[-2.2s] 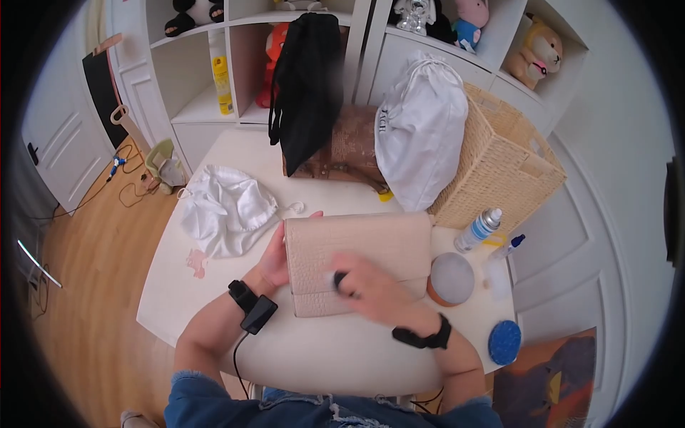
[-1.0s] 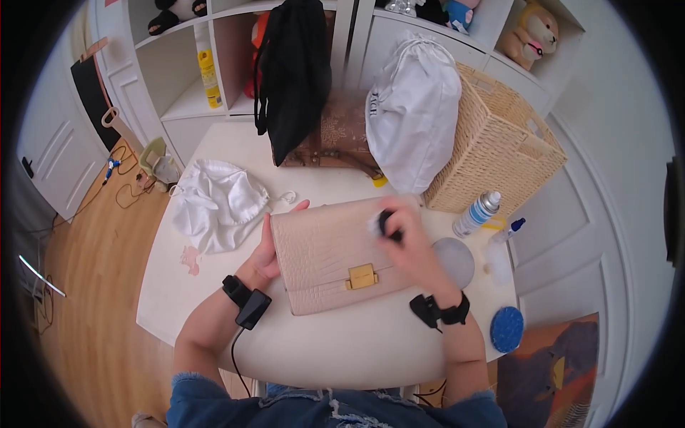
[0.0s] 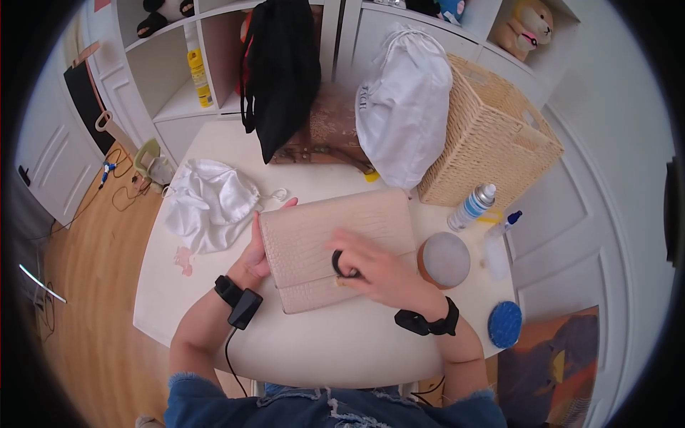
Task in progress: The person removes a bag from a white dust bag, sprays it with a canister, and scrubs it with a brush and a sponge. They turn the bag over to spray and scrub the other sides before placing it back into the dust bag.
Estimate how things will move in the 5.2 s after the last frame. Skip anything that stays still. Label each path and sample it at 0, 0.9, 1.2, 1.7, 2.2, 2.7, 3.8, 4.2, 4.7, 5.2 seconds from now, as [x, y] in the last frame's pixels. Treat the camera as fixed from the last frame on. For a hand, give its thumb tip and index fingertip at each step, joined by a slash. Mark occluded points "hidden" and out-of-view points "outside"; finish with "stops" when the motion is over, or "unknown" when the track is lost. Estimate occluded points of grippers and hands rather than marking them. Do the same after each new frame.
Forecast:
beige leather clutch bag: [339, 249] [339, 249] [338, 249] [340, 251] [339, 257] [346, 264] [348, 265] [342, 268] [343, 266] [350, 260]
black round brush with white bristles: [342, 263] [416, 233] [382, 274] [353, 259] [371, 225] [417, 205] [291, 226] [397, 208] [425, 212] [300, 267]
right hand: [345, 279]/[352, 268] [411, 250]/[409, 222] [386, 288]/[374, 260] [354, 270]/[356, 234] [367, 230]/[386, 200] [403, 204]/[422, 189] [277, 235]/[301, 215] [385, 211]/[404, 192] [410, 214]/[431, 192] [295, 280]/[293, 242]

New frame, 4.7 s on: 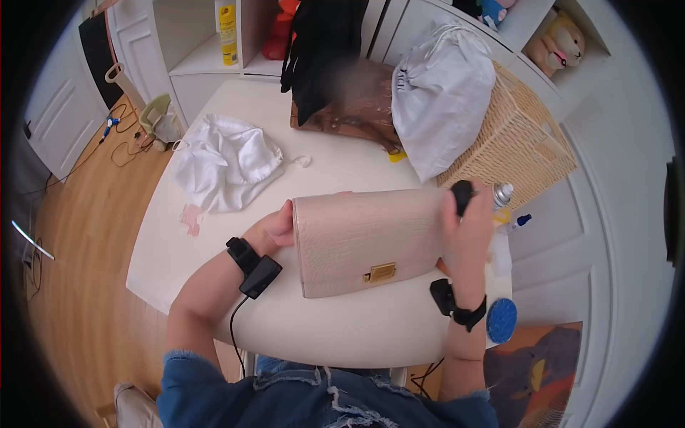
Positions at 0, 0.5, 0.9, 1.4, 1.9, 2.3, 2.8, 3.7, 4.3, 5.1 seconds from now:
beige leather clutch bag: [372, 240] [374, 235] [373, 231] [369, 225] [366, 222] [366, 219] [365, 220] [366, 219] [367, 221] [371, 228]
black round brush with white bristles: [461, 197] [340, 234] [295, 289] [330, 277] [326, 260] [363, 256] [368, 266] [431, 251] [430, 235] [416, 233]
left hand: [286, 196]/[348, 197] [287, 190]/[332, 200] [284, 191]/[332, 201] [289, 169]/[338, 183] [290, 166]/[335, 182] [293, 165]/[335, 179] [292, 166]/[336, 182] [289, 166]/[332, 181] [289, 166]/[333, 182] [284, 168]/[340, 181]
right hand: [447, 197]/[469, 179] [330, 248]/[339, 207] [307, 297]/[293, 276] [335, 291]/[329, 267] [325, 278]/[322, 242] [361, 273]/[361, 241] [365, 287]/[361, 256] [422, 262]/[437, 233] [420, 245]/[436, 215] [406, 246]/[424, 212]

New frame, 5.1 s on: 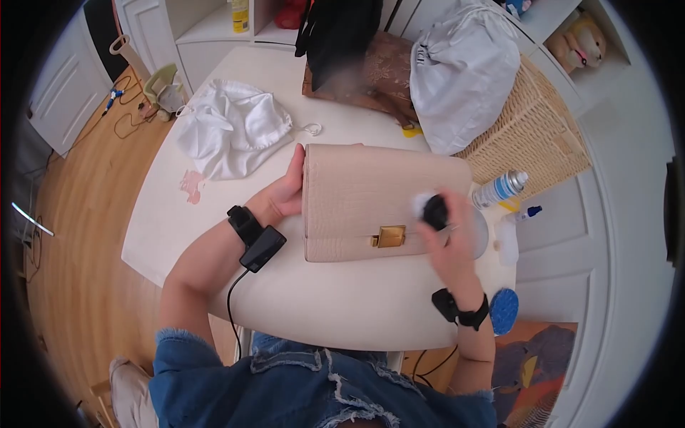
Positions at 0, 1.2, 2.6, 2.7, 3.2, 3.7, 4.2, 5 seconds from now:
beige leather clutch bag: [383, 202] [385, 204] [382, 204] [381, 205] [378, 204] [369, 199] stops
black round brush with white bristles: [432, 211] [481, 202] [361, 192] [422, 173] [348, 231] [386, 235] [436, 236] [452, 187]
left hand: [295, 133]/[353, 151] [293, 144]/[349, 157] [294, 143]/[345, 161] [292, 143]/[346, 161] [291, 147]/[339, 161] [278, 145]/[330, 159] stops
right hand: [420, 224]/[442, 189] [468, 209]/[492, 186] [344, 215]/[360, 165] [404, 184]/[434, 150] [350, 246]/[357, 206] [379, 255]/[393, 218] [428, 250]/[449, 219] [436, 196]/[461, 168]

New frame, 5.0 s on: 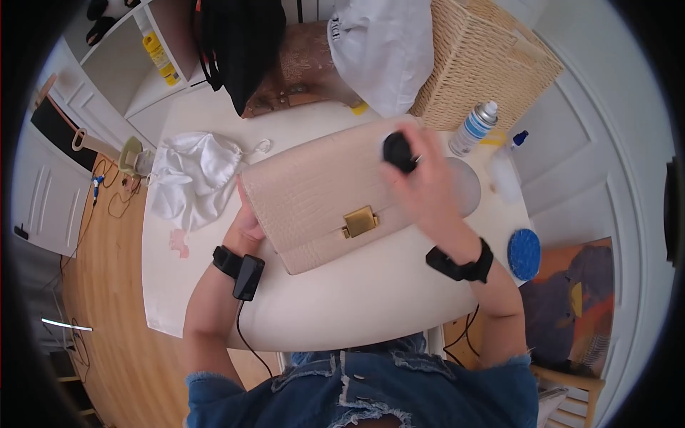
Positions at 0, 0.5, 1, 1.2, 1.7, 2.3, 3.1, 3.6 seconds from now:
black round brush with white bristles: [399, 152] [361, 144] [266, 162] [242, 226] [288, 202] [380, 187] [385, 218] [351, 163]
left hand: [236, 174]/[285, 167] [247, 171]/[289, 165] [243, 162]/[295, 156] [245, 163]/[290, 163] [248, 161]/[297, 161] [248, 162]/[295, 161] [238, 169]/[285, 162] [237, 168]/[289, 162]
right hand: [386, 168]/[400, 128] [347, 157]/[364, 115] [264, 186]/[255, 136] [262, 240]/[232, 206] [289, 221]/[281, 176] [370, 203]/[377, 159] [382, 239]/[383, 197] [344, 186]/[354, 140]

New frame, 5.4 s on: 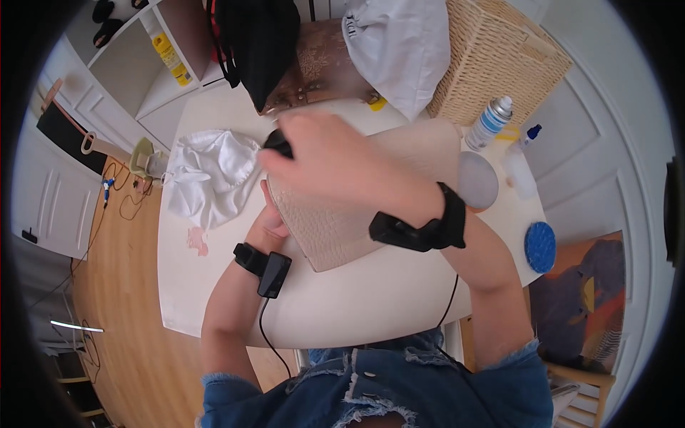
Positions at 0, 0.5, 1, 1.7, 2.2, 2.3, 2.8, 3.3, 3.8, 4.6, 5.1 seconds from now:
black round brush with white bristles: [279, 146] [263, 166] [446, 103] [438, 170] [451, 109] [453, 130] [444, 191] [455, 198] [430, 211] [323, 241] [428, 127]
right hand: [275, 155]/[293, 144] [262, 175]/[284, 154] [427, 105]/[443, 99] [427, 188]/[438, 150] [438, 115]/[444, 98] [438, 142]/[449, 113] [432, 214]/[441, 177] [441, 212]/[453, 180] [419, 230]/[429, 194] [327, 252]/[319, 214] [407, 134]/[424, 108]

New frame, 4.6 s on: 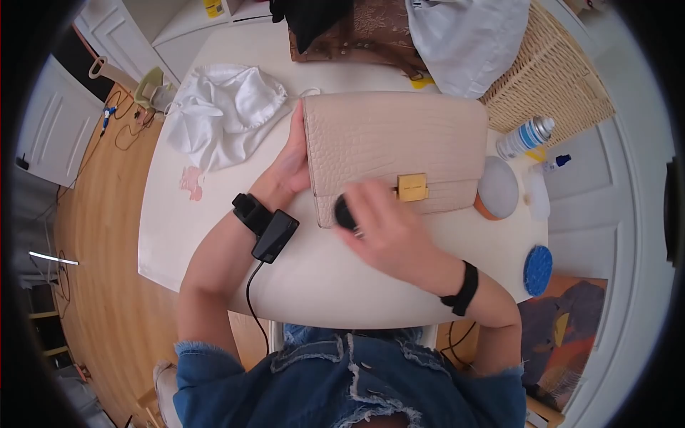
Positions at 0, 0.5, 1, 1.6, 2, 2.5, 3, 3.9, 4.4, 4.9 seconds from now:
beige leather clutch bag: [393, 155] [397, 164] [415, 191] [420, 201] [421, 206] [415, 200] [416, 187] [397, 157] [399, 154] [398, 151]
black round brush with white bristles: [347, 212] [496, 123] [288, 139] [320, 167] [543, 161] [511, 209] [537, 227] [513, 229] stops
gray and orange round sponge: [497, 188] [497, 188] [497, 188] [497, 188] [497, 188] [497, 188] [497, 188] [497, 188] [504, 184] [518, 144]
left hand: [294, 101]/[349, 107] [288, 114]/[347, 122] [291, 144]/[365, 148] [294, 178]/[365, 164] [314, 199]/[393, 161] [351, 187]/[381, 155] [353, 153]/[371, 137] [311, 110]/[350, 118] [309, 104]/[353, 114] [313, 100]/[357, 110]
right hand: [346, 225]/[352, 181] [469, 123]/[491, 103] [281, 136]/[315, 116] [325, 165]/[348, 135] [517, 148]/[528, 150] [484, 203]/[517, 178] [526, 230]/[541, 215] [520, 206]/[530, 193] [506, 184]/[519, 169] [536, 154]/[542, 139]

